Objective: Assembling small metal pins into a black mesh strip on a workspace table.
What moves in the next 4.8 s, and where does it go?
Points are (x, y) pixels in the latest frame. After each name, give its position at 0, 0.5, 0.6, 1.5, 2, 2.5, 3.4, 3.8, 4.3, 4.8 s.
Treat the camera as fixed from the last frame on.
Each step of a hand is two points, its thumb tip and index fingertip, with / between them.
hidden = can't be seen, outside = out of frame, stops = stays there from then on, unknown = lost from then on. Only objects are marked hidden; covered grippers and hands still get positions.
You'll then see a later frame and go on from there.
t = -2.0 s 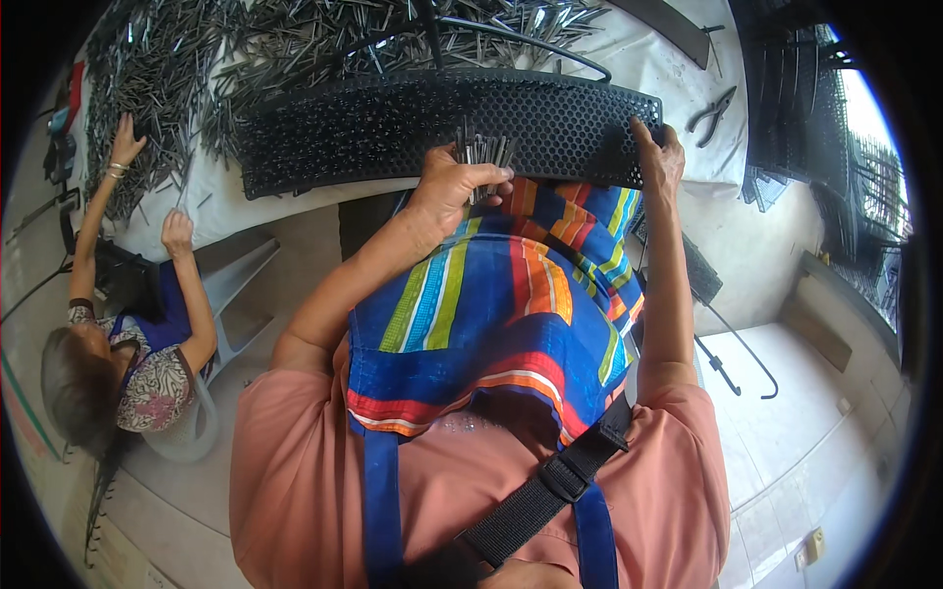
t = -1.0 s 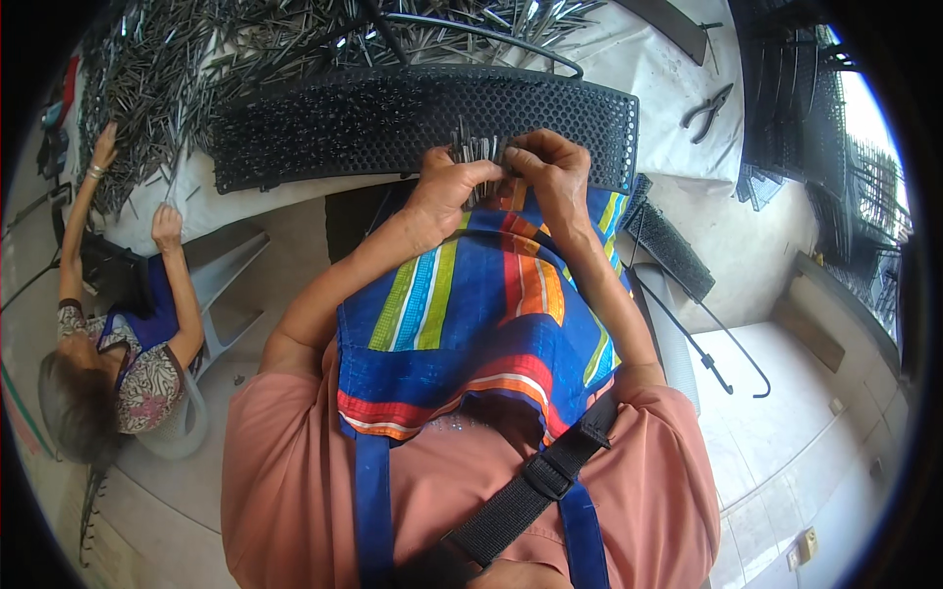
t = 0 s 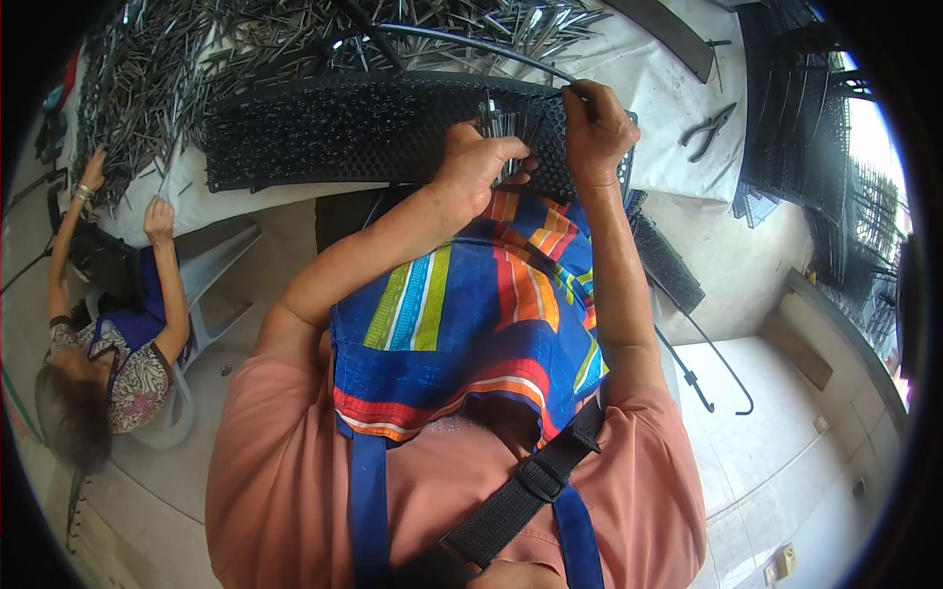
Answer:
bundle of small metal pins: (501, 127) (504, 125) (504, 124) (517, 122) (512, 123) (518, 125) (486, 137) (427, 140) stops
left hand: (529, 149)/(529, 137) (528, 147)/(530, 135) (530, 147)/(530, 134) (540, 145)/(542, 137) (540, 144)/(541, 138) (544, 148)/(544, 144) (517, 156)/(518, 155) (456, 151)/(458, 143) (458, 153)/(459, 146) (462, 149)/(463, 138)
right hand: (570, 91)/(576, 86) (560, 104)/(564, 97) (558, 116)/(562, 106) (553, 124)/(554, 121) (584, 105)/(588, 103) (577, 122)/(577, 125) (523, 138)/(521, 136) (497, 114)/(497, 112) (474, 85)/(476, 78) (467, 107)/(467, 96)

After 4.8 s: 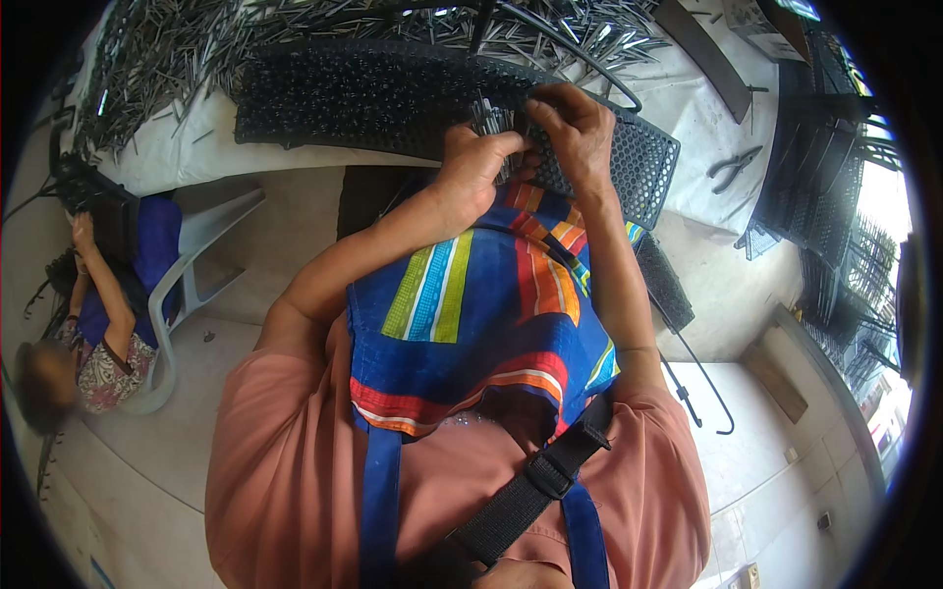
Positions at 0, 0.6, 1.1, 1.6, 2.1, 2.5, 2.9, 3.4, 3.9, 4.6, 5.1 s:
bundle of small metal pins: (495, 124) (500, 125) (503, 122) (506, 123) (508, 125) (521, 129) (518, 130) (528, 137) (524, 132) stops
left hand: (530, 141)/(531, 131) (526, 142)/(530, 130) (533, 141)/(536, 131) (532, 140)/(535, 131) (537, 140)/(540, 133) (550, 150)/(554, 144) (544, 150)/(550, 141) (551, 160)/(558, 156) (548, 153)/(554, 145) (549, 157)/(554, 146) (542, 150)/(549, 145)
right hand: (539, 103)/(541, 93) (564, 89)/(569, 90) (540, 113)/(541, 104) (570, 90)/(577, 87) (554, 114)/(560, 109) (557, 127)/(553, 131) (561, 129)/(555, 128) (552, 142)/(551, 144) (562, 132)/(562, 125) (575, 132)/(574, 133) (584, 100)/(590, 96)

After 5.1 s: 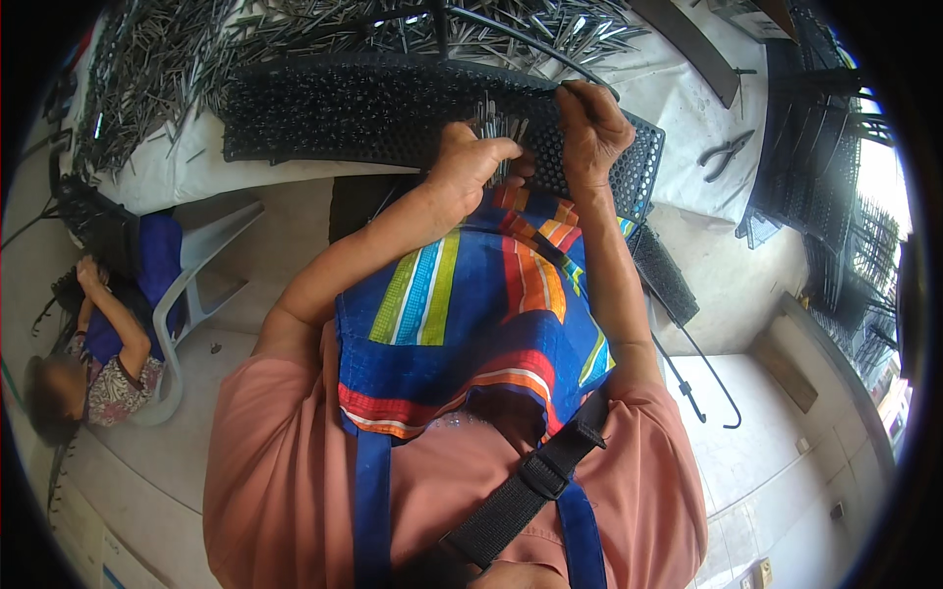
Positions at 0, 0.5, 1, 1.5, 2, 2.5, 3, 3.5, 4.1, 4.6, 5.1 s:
bundle of small metal pins: (498, 128) (498, 125) (499, 125) (503, 126) (506, 126) (504, 124) (504, 128) (506, 132) (492, 131) (497, 133) (466, 139)
left hand: (521, 148)/(528, 142) (522, 146)/(523, 140) (523, 143)/(528, 139) (527, 145)/(533, 139) (527, 147)/(529, 141) (528, 144)/(531, 140) (527, 146)/(533, 143) (526, 151)/(529, 147) (519, 149)/(522, 144) (518, 151)/(524, 145) (492, 154)/(499, 148)
right hand: (561, 95)/(566, 91) (547, 96)/(554, 89) (541, 92)/(543, 85) (543, 124)/(543, 125) (561, 96)/(568, 92) (551, 117)/(555, 115) (538, 137)/(539, 138) (589, 105)/(593, 102) (569, 115)/(580, 99) (553, 120)/(560, 116) (544, 97)/(543, 94)

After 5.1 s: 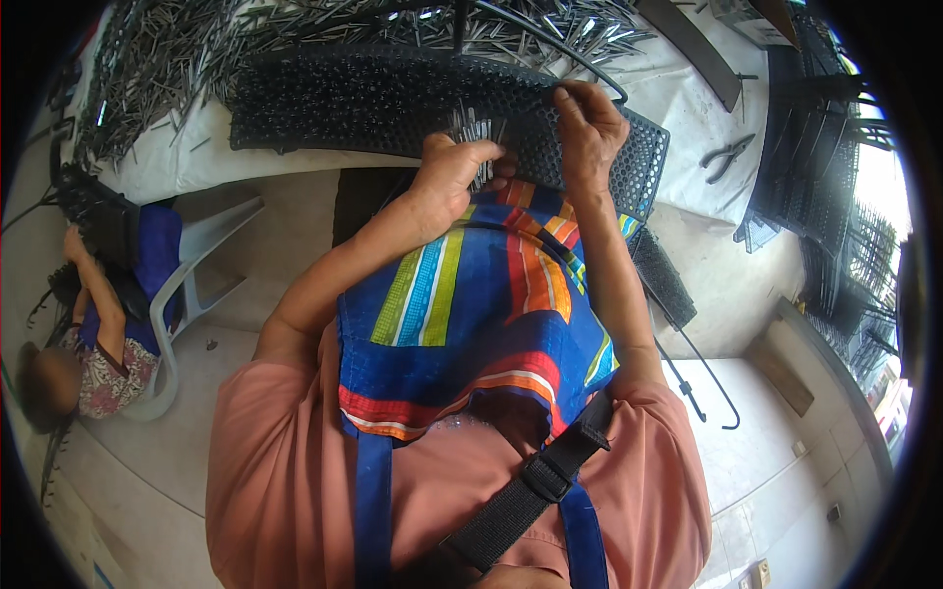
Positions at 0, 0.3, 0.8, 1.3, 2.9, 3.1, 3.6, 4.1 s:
left hand: (502, 149)/(509, 143) (497, 146)/(503, 141) (499, 142)/(502, 137) (503, 146)/(509, 138) (508, 140)/(515, 138) (508, 141)/(513, 139) (512, 139)/(519, 135) (521, 137)/(526, 128)
right hand: (555, 95)/(554, 92) (532, 89)/(533, 80) (540, 98)/(543, 86) (534, 101)/(537, 91) (549, 87)/(558, 85) (546, 93)/(552, 88) (541, 96)/(535, 79) (549, 114)/(552, 108)

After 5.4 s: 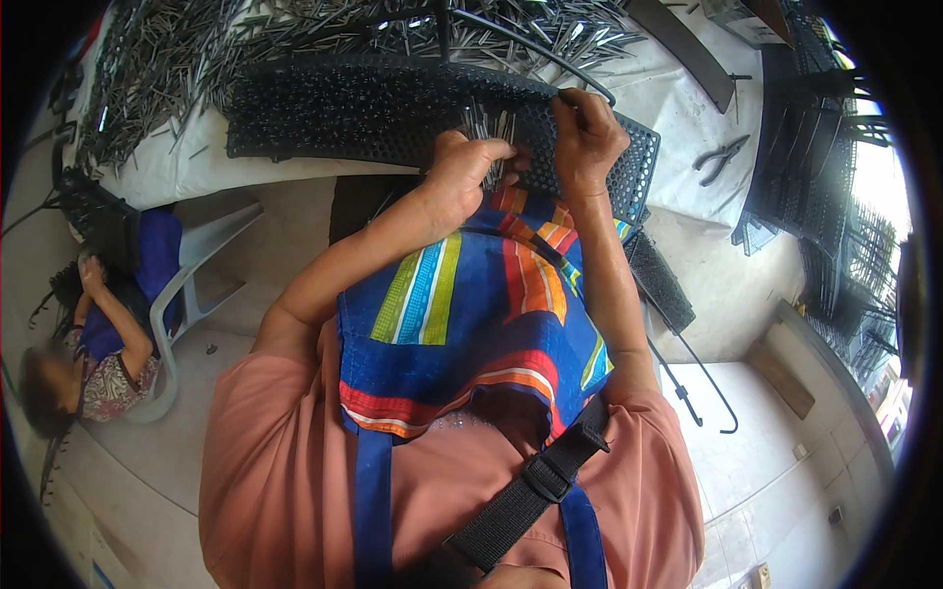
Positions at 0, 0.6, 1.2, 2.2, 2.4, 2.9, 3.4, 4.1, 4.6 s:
bundle of small metal pins: (486, 130) (484, 161) (482, 222) (481, 167) (482, 155) (484, 146) (490, 143) (489, 141) (484, 138)
left hand: (513, 149)/(518, 142) (507, 182)/(513, 169) (489, 247)/(498, 235) (501, 182)/(504, 176) (502, 170)/(507, 164) (506, 159)/(510, 150) (508, 156)/(516, 153) (512, 155)/(515, 145) (508, 154)/(514, 144)
right hand: (562, 101)/(568, 96) (563, 99)/(568, 97) (541, 103)/(544, 101) (531, 100)/(533, 88) (556, 119)/(563, 101) (549, 96)/(553, 90) (544, 95)/(546, 86) (563, 114)/(567, 116) (551, 103)/(555, 97)

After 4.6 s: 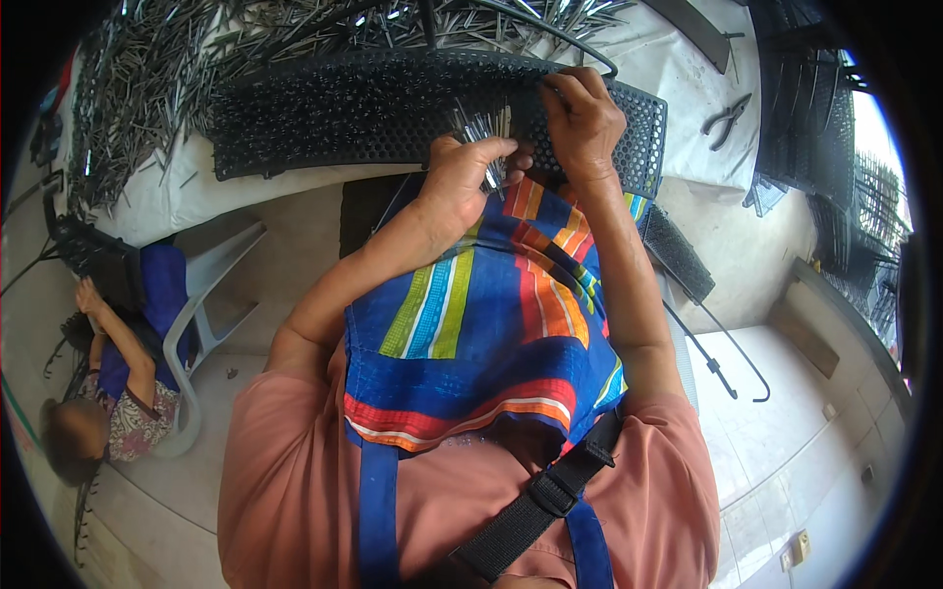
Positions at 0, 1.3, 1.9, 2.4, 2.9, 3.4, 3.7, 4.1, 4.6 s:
bundle of small metal pins: (483, 131) (452, 134) (452, 138) (456, 138) (460, 135) (461, 139) (463, 136) (468, 138) (475, 141)
left hand: (512, 146)/(516, 135) (481, 143)/(481, 130) (483, 146)/(489, 134) (483, 146)/(489, 135) (490, 146)/(493, 134) (490, 145)/(497, 135) (492, 146)/(497, 135) (497, 141)/(504, 131) (509, 147)/(515, 145)
right hand: (549, 86)/(553, 79) (498, 105)/(498, 93) (532, 92)/(536, 90) (509, 76)/(513, 70) (503, 100)/(509, 85) (537, 74)/(541, 73) (517, 87)/(521, 78) (508, 126)/(511, 116) (542, 87)/(547, 84)

